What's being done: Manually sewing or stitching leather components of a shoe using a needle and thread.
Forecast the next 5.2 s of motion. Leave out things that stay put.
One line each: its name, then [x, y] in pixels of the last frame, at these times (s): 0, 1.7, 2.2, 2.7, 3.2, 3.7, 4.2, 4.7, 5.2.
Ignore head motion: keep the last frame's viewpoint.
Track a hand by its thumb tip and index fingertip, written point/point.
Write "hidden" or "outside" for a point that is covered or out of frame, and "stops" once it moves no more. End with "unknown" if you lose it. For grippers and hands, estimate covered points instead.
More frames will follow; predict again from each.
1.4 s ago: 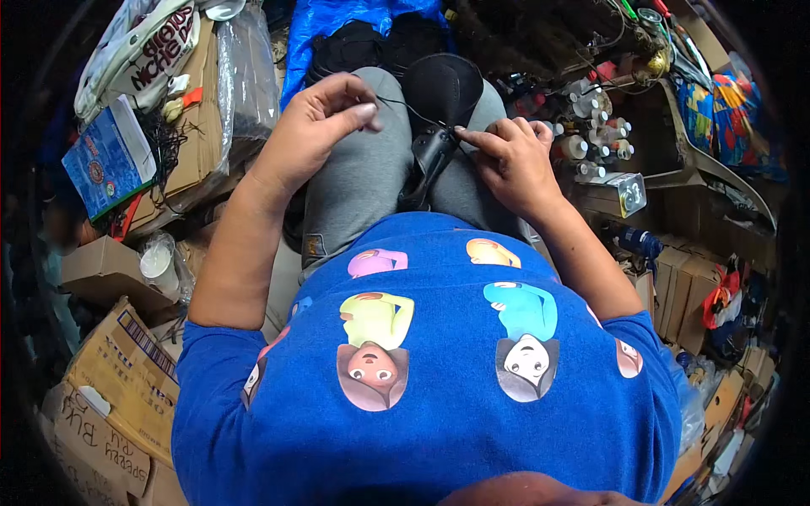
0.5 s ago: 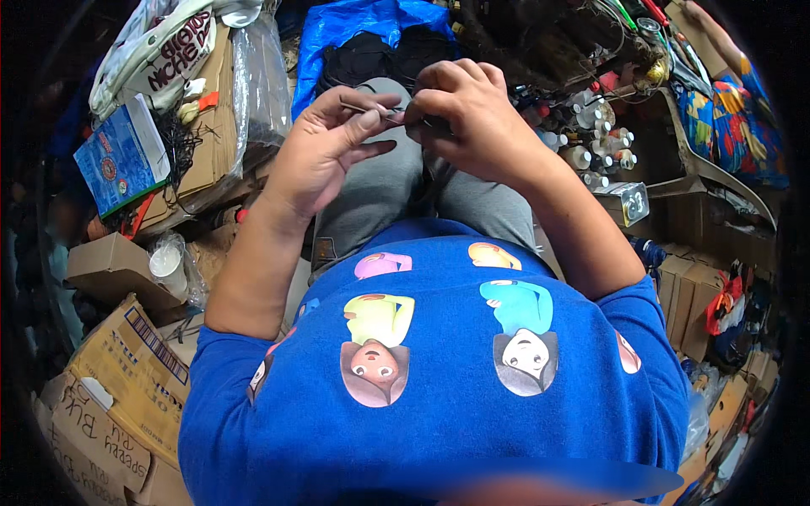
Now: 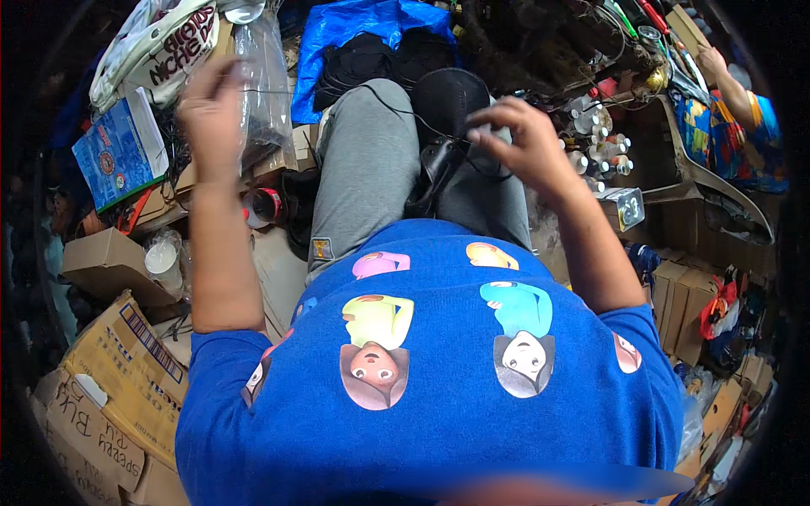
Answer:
black thread: [377, 96] [480, 169] [482, 170] [481, 168] [472, 155] stops
metal sewing needle: [263, 91] [445, 134] [451, 135] [452, 132] [447, 134] [458, 137] [470, 137] [480, 141] [484, 141]
metal sewing needle: [456, 138] [458, 138] [462, 138] [462, 135] [459, 138] [442, 132] [433, 131] [444, 133] [432, 128]
left hand: [241, 68]/[246, 57] [427, 134]/[440, 127] [432, 127]/[448, 125] [434, 128]/[448, 126] [418, 132]/[432, 125] [435, 140]/[435, 128] [422, 135]/[422, 123] [437, 130]/[429, 125] [424, 130]/[426, 111]
right hand: [476, 138]/[476, 122] [493, 154]/[469, 141] [492, 155]/[467, 139] [487, 153]/[465, 136] [482, 156]/[471, 133] [467, 149]/[462, 137] [481, 145]/[483, 139] [476, 151]/[483, 145] [487, 156]/[490, 149]

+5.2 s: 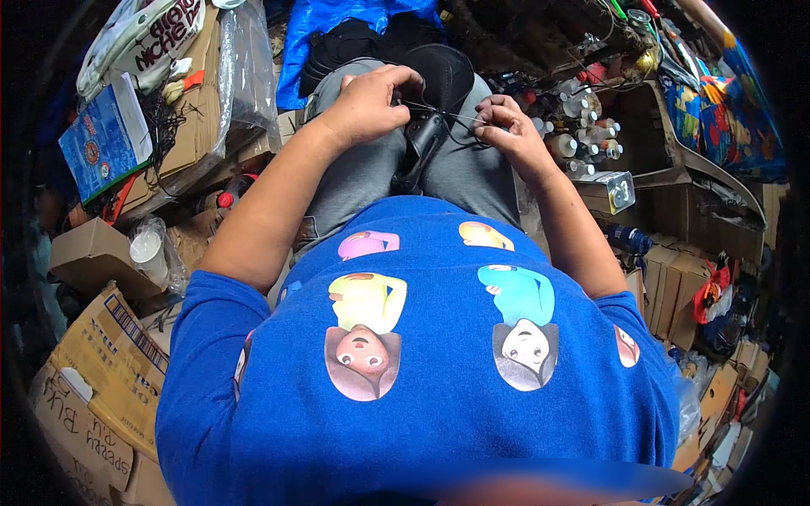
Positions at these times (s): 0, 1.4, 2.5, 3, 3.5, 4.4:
black thread: [458, 137] [407, 122] [396, 95] [391, 104] [386, 110] [421, 108]
left hand: [410, 109]/[412, 90] [372, 122]/[366, 108] [375, 97]/[395, 75] [353, 99]/[355, 88] [346, 111]/[348, 100] [403, 119]/[415, 100]
right hand: [474, 133]/[477, 127] [523, 124]/[515, 129] [470, 135]/[479, 131] stops

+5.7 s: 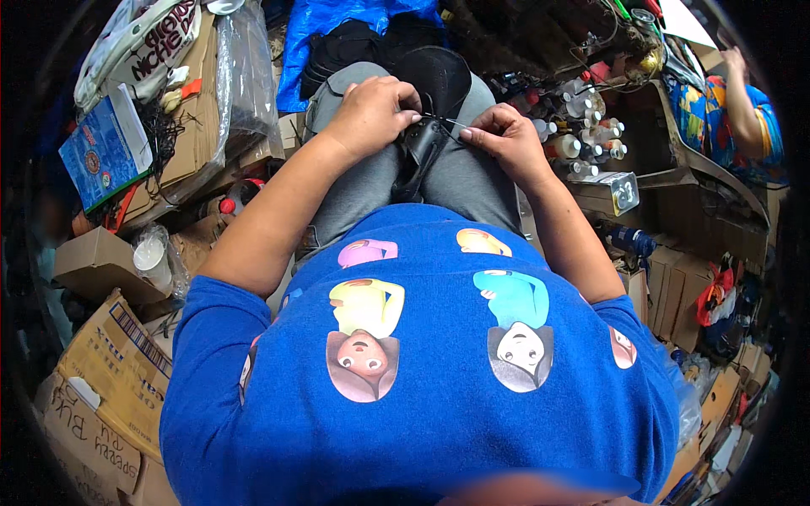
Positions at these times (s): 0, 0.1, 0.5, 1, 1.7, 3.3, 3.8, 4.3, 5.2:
black leather shoe: [430, 114] [430, 114] [430, 114] [430, 114] [430, 114] [430, 114] [430, 114] [430, 114] [445, 105]
black thread: [428, 111] [430, 118] [434, 122] [450, 131] [472, 122] [441, 86] [388, 92] [449, 105] [462, 111]
left hand: [409, 115]/[411, 104] [412, 116]/[416, 105] [421, 126]/[422, 115] [407, 114]/[406, 106] [412, 107]/[418, 100] [287, 30]/[281, 31] unknown
right hand: [463, 137]/[474, 135] [462, 135]/[470, 132] [451, 131]/[461, 129] [468, 132]/[475, 127] [502, 97]/[510, 89] [568, 118]/[563, 122] [655, 231]/[661, 222] [477, 121]/[485, 117] [485, 115]/[480, 105]

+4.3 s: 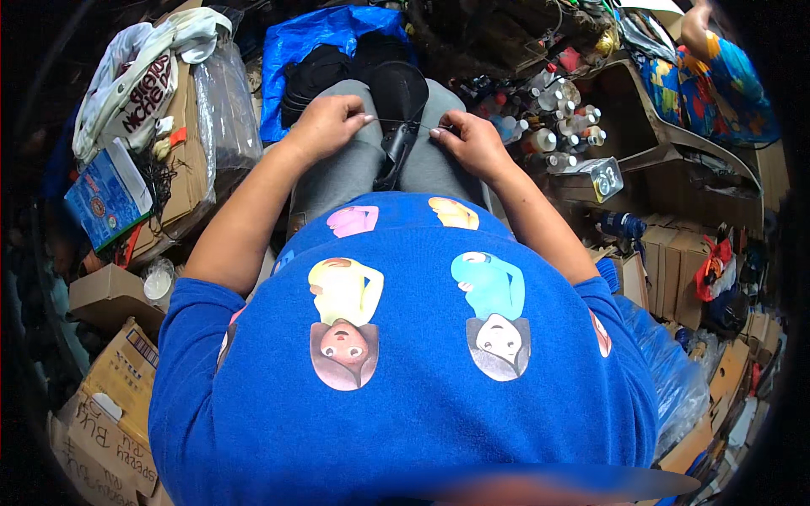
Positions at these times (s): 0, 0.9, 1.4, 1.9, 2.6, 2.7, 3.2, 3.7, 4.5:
black leather shoe: [399, 119] [405, 124] [403, 122] [400, 126] [396, 115] [396, 115] [396, 115] [396, 115] [418, 128]
black thread: [405, 124] [419, 127] [416, 126] [409, 121] [410, 129] [411, 135] [428, 130] [419, 134] [433, 186]
left hand: [369, 122]/[358, 117] [409, 126]/[411, 117] [408, 122]/[414, 120] [398, 122]/[419, 113] [366, 135]/[378, 113] [369, 132]/[380, 114] [289, 75]/[298, 81] [250, 106]/[257, 116] [392, 175]/[398, 146]
right hand: [435, 135]/[444, 129] [442, 127]/[437, 118] [434, 135]/[428, 126] [428, 128]/[423, 127] [433, 146]/[439, 131] [433, 151]/[440, 135] [506, 80]/[487, 82] [502, 138]/[496, 142] [435, 134]/[436, 115]

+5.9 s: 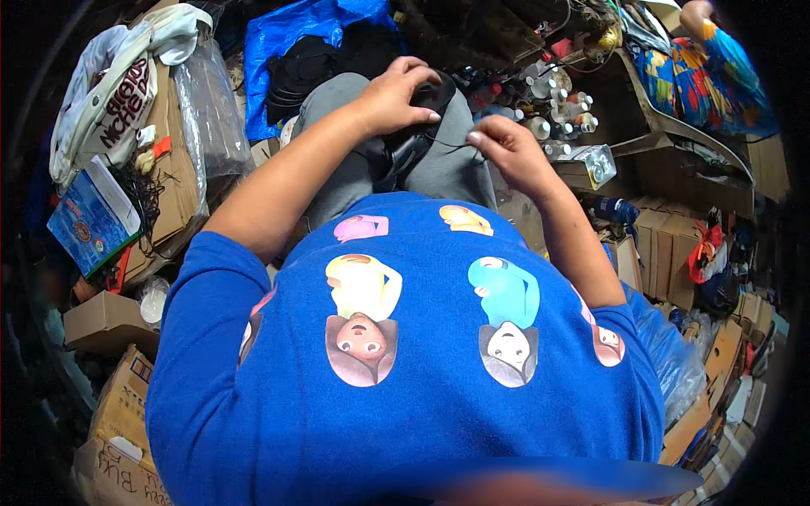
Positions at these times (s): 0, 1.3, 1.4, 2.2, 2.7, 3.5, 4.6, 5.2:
black thread: [448, 145] [452, 138] [452, 137] [461, 134] [361, 150] [297, 120] [457, 143] [435, 123]
left hand: [431, 119]/[429, 88] [420, 108]/[438, 92] [418, 109]/[438, 92] [415, 110]/[435, 92] [393, 116]/[409, 72] [367, 122]/[380, 112] [394, 117]/[407, 111] [399, 119]/[404, 110]
right hand: [469, 140]/[469, 139] [462, 125]/[456, 117] [461, 125]/[455, 116] [457, 126]/[445, 115] [450, 127]/[439, 111] [457, 143]/[436, 121] [457, 122]/[437, 115] [448, 131]/[435, 113]

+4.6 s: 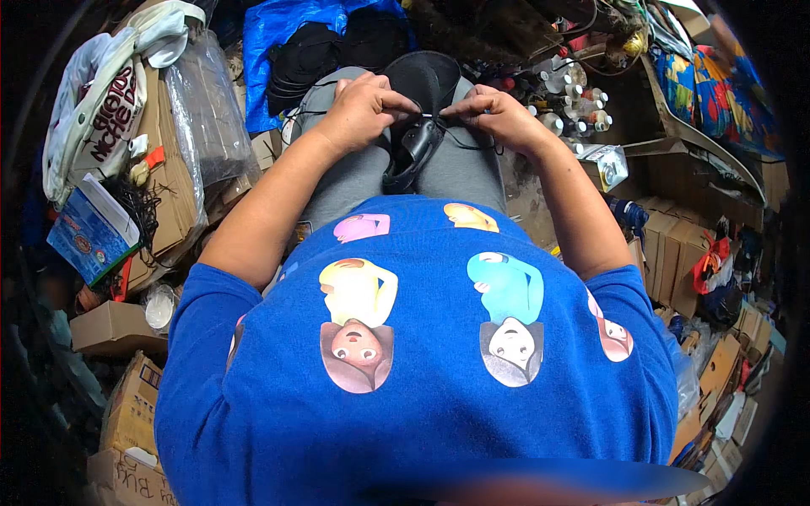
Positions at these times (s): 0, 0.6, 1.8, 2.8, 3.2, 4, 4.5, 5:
black thread: [466, 145] [443, 124] [321, 110] [463, 134] [426, 113] [433, 115] [401, 107] [403, 110]
left hand: [399, 117]/[413, 111] [403, 121]/[409, 110] [421, 118]/[419, 111] [414, 112]/[419, 104] [391, 116]/[400, 112] [360, 125]/[346, 116] [96, 132]/[90, 129] [331, 112]/[319, 120]
right hand: [466, 123]/[444, 115] [456, 133]/[443, 113] [442, 121]/[438, 113] [493, 91]/[496, 85] [464, 116]/[452, 113] [495, 125]/[488, 121] [630, 193]/[633, 177] [469, 118]/[478, 122]

